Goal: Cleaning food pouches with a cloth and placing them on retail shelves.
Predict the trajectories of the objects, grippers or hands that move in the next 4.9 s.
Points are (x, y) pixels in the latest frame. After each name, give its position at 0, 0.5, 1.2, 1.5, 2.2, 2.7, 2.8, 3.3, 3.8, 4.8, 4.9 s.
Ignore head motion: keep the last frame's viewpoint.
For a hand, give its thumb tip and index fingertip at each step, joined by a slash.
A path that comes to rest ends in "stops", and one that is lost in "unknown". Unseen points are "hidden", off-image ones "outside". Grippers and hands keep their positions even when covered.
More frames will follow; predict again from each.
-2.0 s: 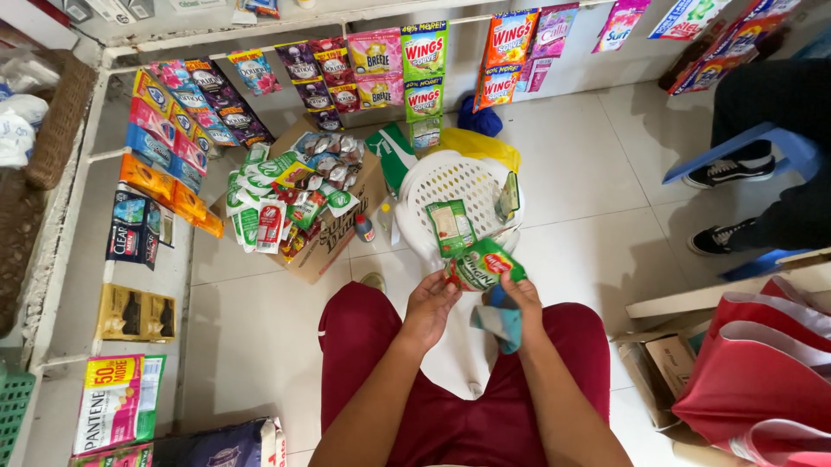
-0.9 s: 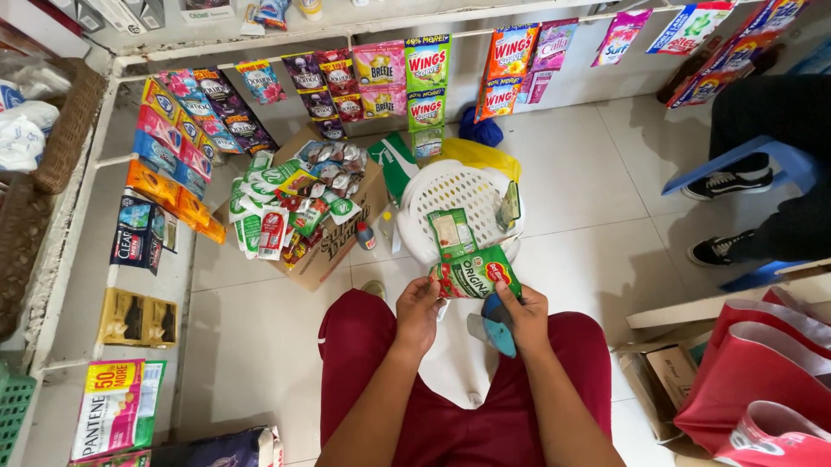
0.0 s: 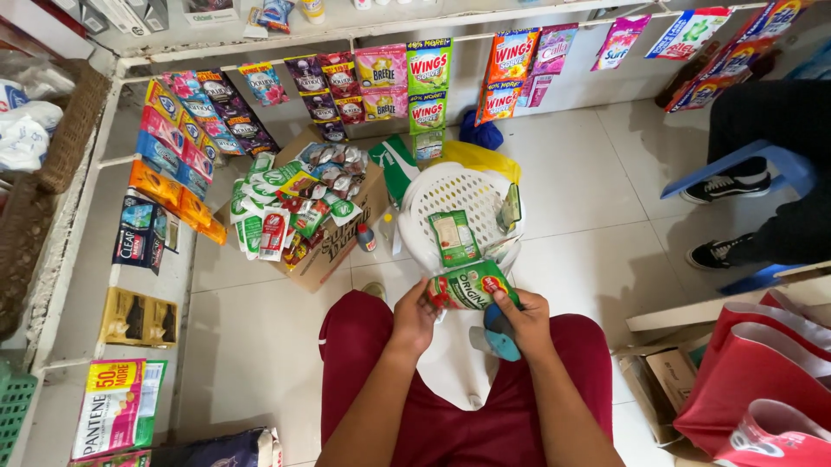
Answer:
green Del Monte tomato sauce pouch: (471, 288) (474, 290) (469, 288) (465, 294) (467, 294) (471, 288) (473, 284) (490, 269) (485, 268) (491, 277) (487, 292)
blue and gray cleaning cloth: (499, 333) (499, 334) (498, 329) (495, 330) (498, 327) (498, 322) (499, 320) (512, 313) (508, 315) (522, 326) (526, 340)
left hand: (427, 274)/(428, 285) (440, 284)/(440, 293) (427, 278)/(430, 290) (432, 280)/(435, 294) (435, 282)/(434, 295) (435, 286)/(437, 286) (437, 282)/(437, 280) (455, 291)/(447, 268) (446, 287)/(440, 277) (442, 284)/(441, 286) (430, 283)/(438, 286)
right hand: (493, 291)/(500, 317) (490, 296)/(491, 308) (495, 293)/(492, 294) (492, 296)/(489, 295) (500, 292)/(496, 292) (505, 287)/(503, 284) (509, 284)/(505, 281) (533, 267)/(521, 281) (529, 267)/(516, 282) (533, 277)/(522, 286) (526, 289)/(515, 295)

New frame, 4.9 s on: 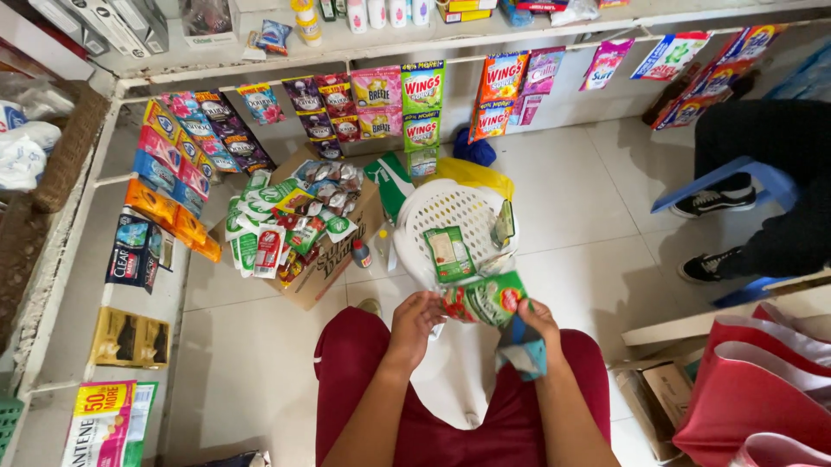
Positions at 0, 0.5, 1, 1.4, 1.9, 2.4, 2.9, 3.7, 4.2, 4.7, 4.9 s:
green Del Monte tomato sauce pouch: (483, 300) (479, 315) (466, 307) (457, 286) (447, 280) (457, 278) (455, 282) (452, 281) (450, 288) stops
blue and gray cleaning cloth: (523, 346) (525, 337) (537, 304) (441, 306) (447, 311) (450, 317) (451, 322) (449, 322) (448, 329) stops
left hand: (426, 292)/(434, 296) (465, 315)/(475, 307) (468, 319)/(461, 303) (438, 296)/(447, 291) (440, 296)/(442, 286) (452, 315)/(451, 287) (443, 315)/(449, 293) (438, 308)/(447, 289) (436, 308)/(445, 293) (430, 306)/(439, 290) (429, 305)/(437, 283)
right hand: (521, 296)/(511, 302) (511, 286)/(498, 294) (560, 287)/(547, 270) (449, 329)/(446, 284) (460, 333)/(451, 300) (449, 346)/(443, 302) (449, 343)/(446, 303) (458, 344)/(447, 310) (459, 344)/(448, 321) (451, 343)/(443, 327) (452, 343)/(443, 326)

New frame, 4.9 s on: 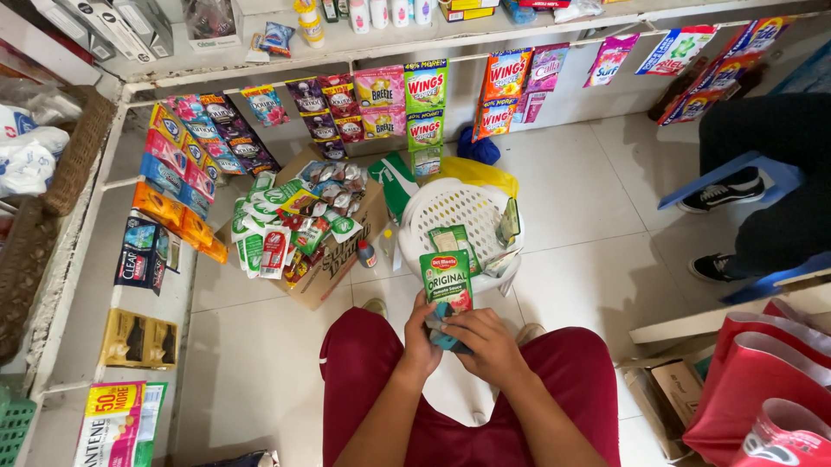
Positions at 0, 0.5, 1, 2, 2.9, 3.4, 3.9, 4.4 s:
green Del Monte tomato sauce pouch: (448, 292) (453, 281) (460, 284) (469, 302) (473, 287) (466, 285) (461, 283) (459, 282)
blue and gray cleaning cloth: (444, 331) (450, 324) (460, 311) (488, 315) (457, 340) (456, 333) (451, 322) (451, 323)
left hand: (432, 308)/(440, 285) (438, 307)/(446, 286) (448, 311)/(454, 285) (467, 321)/(476, 295) (453, 313)/(462, 294) (449, 314)/(454, 294) (444, 309)/(451, 286) (443, 309)/(450, 285)
right hand: (454, 345)/(446, 328) (447, 343)/(446, 306) (456, 327)/(463, 286) (483, 308)/(490, 275) (451, 331)/(451, 299) (438, 368)/(448, 299) (454, 347)/(449, 302) (459, 344)/(450, 310)

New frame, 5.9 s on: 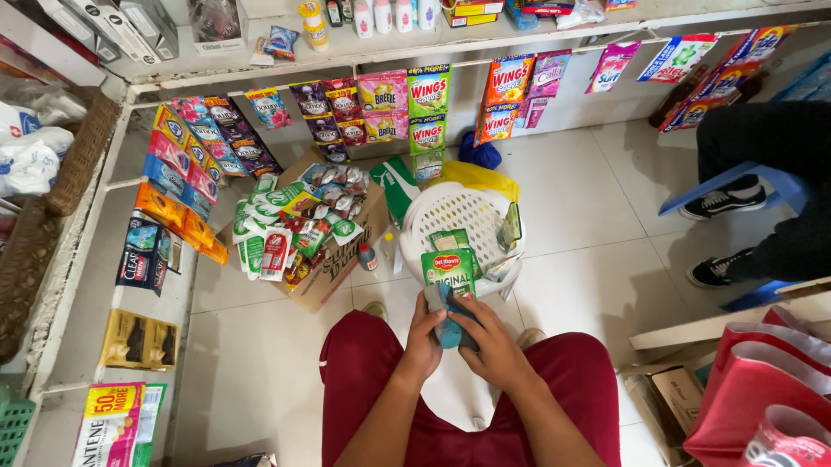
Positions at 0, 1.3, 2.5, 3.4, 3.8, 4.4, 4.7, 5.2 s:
green Del Monte tomato sauce pouch: (451, 283) (457, 287) (446, 295) (437, 293) (437, 294) (438, 294) stops
blue and gray cleaning cloth: (449, 319) (456, 325) (460, 328) (469, 328) (470, 330) (472, 333) (471, 333) (489, 320)
left hand: (440, 316)/(442, 286) (443, 317)/(449, 293) (432, 311)/(438, 283) (427, 311)/(430, 282) (427, 312)/(430, 282) (426, 311)/(429, 282) (424, 310)/(428, 281) (434, 314)/(433, 279)
right hand: (464, 348)/(453, 315) (459, 354)/(458, 318) (465, 351)/(460, 323) (468, 348)/(471, 320) (467, 349)/(472, 322) (464, 347)/(473, 325) (465, 347)/(473, 325) (483, 337)/(491, 314)

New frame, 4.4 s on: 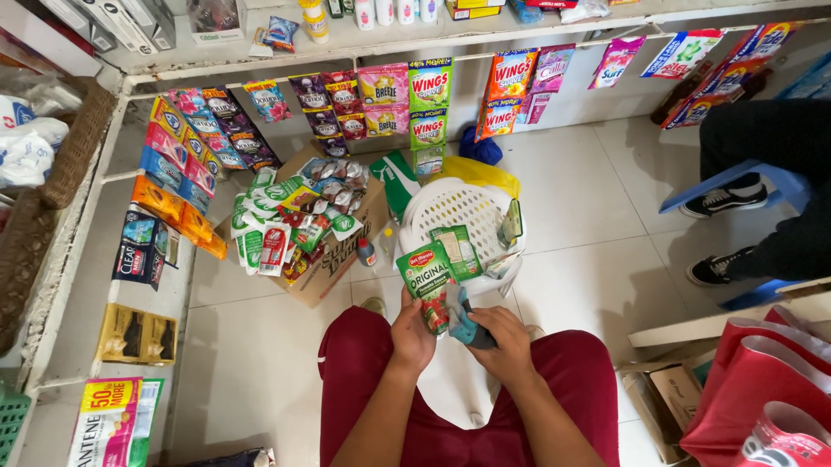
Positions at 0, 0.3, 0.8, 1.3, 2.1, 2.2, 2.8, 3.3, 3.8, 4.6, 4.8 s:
green Del Monte tomato sauce pouch: (431, 285) (431, 285) (437, 287) (457, 305) (456, 301) (458, 303) (462, 308) (435, 291) (458, 302) (439, 290) (442, 292)
blue and gray cleaning cloth: (467, 323) (466, 323) (484, 310) (475, 304) (460, 312) (460, 308) (466, 297) (447, 312) (454, 306) (449, 312) (446, 313)
left hand: (420, 303)/(421, 274) (418, 303)/(420, 272) (428, 305)/(426, 271) (453, 319)/(442, 278) (448, 315)/(441, 278) (452, 317)/(445, 279) (457, 322)/(453, 286) (427, 307)/(428, 278) (443, 318)/(446, 291) (440, 308)/(424, 274) (439, 308)/(424, 274)
right hand: (460, 338)/(468, 315) (460, 338)/(468, 315) (478, 327)/(486, 303) (471, 313)/(479, 297) (455, 329)/(461, 313) (462, 321)/(463, 309) (462, 316)/(473, 290) (449, 340)/(447, 313) (463, 334)/(458, 309) (455, 333)/(448, 317) (454, 333)/(445, 319)

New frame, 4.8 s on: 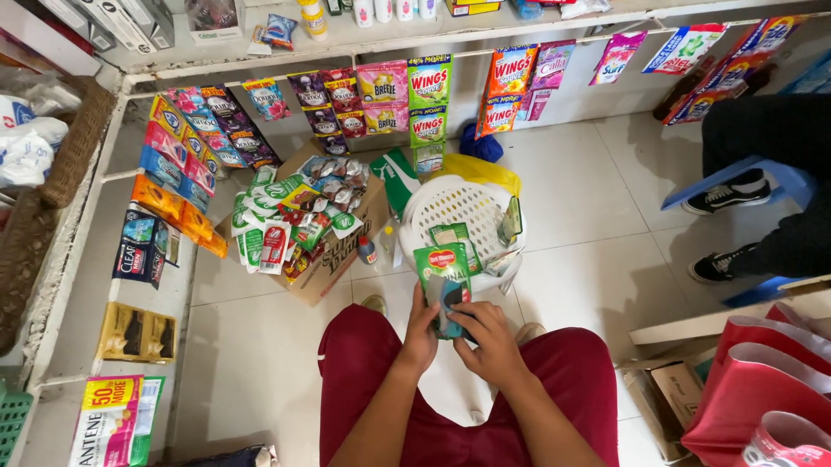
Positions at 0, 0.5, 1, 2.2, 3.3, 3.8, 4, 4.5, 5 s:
green Del Monte tomato sauce pouch: (444, 288) (480, 325) (446, 288) (429, 276) (431, 279) (457, 300) (440, 285) (455, 298) (469, 309)
blue and gray cleaning cloth: (448, 309) (496, 294) (449, 304) (439, 308) (441, 309) (475, 286) (476, 290) (495, 300) (517, 293)
left hand: (442, 304)/(427, 270) (476, 333)/(476, 294) (435, 299)/(428, 272) (414, 289)/(411, 265) (409, 291)/(425, 272) (437, 299)/(442, 274) (415, 293)/(421, 267) (440, 302)/(437, 272) (477, 336)/(462, 284)
right hand: (456, 329)/(447, 315) (492, 306)/(494, 286) (458, 330)/(447, 309) (447, 331)/(436, 311) (454, 340)/(442, 312) (476, 307)/(478, 286) (470, 306)/(477, 291) (483, 295)/(487, 292) (509, 285)/(513, 287)

